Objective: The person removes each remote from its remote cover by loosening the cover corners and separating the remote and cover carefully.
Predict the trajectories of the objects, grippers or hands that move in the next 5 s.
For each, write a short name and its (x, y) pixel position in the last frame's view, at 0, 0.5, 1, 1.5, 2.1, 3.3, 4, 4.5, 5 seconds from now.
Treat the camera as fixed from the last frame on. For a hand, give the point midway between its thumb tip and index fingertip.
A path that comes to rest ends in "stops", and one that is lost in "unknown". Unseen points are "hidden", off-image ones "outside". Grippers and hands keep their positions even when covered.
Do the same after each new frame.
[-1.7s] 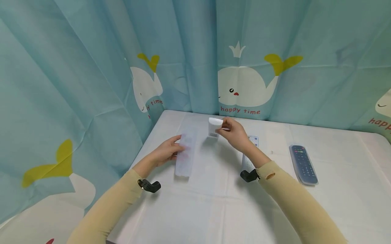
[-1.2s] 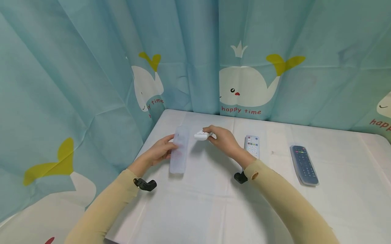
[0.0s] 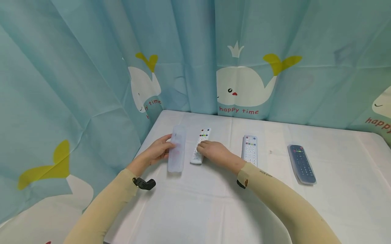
left hand: (175, 140) (177, 136) (180, 134) (180, 134) (178, 134) (195, 127) (217, 134) (231, 140) (239, 147)
right hand: (202, 152) (203, 153) (208, 152) (223, 151) (239, 147) (260, 137) (262, 136) (262, 139) (263, 144)

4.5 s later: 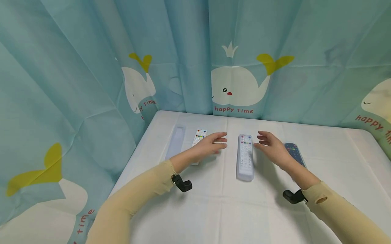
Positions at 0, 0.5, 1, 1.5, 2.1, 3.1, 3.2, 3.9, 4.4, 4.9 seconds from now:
white remote in translucent cover: (245, 157) (245, 157) (245, 157) (245, 157) (246, 157) (246, 156) (246, 155) (246, 153) (250, 147) (250, 141)
left hand: (227, 139) (235, 147) (235, 144) (240, 151) (241, 154) (241, 154) (241, 155) (242, 151) (244, 145) (244, 139)
right hand: (257, 138) (258, 143) (256, 150) (253, 152) (252, 154) (251, 154) (252, 154) (252, 149) (253, 144) (254, 138)

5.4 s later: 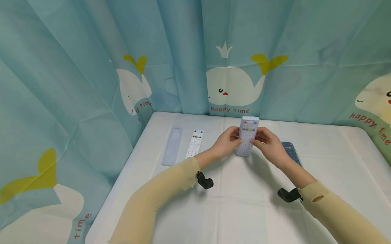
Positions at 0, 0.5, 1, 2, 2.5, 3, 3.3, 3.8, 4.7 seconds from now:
white remote in translucent cover: (246, 137) (246, 137) (247, 138) (248, 146) (248, 154) (247, 161) (246, 166) (245, 173) (243, 161)
left hand: (242, 136) (242, 136) (242, 138) (241, 145) (241, 148) (243, 157) (244, 162) (243, 170) (240, 155)
right hand: (251, 135) (251, 136) (251, 138) (251, 148) (250, 155) (250, 160) (251, 161) (250, 167) (248, 155)

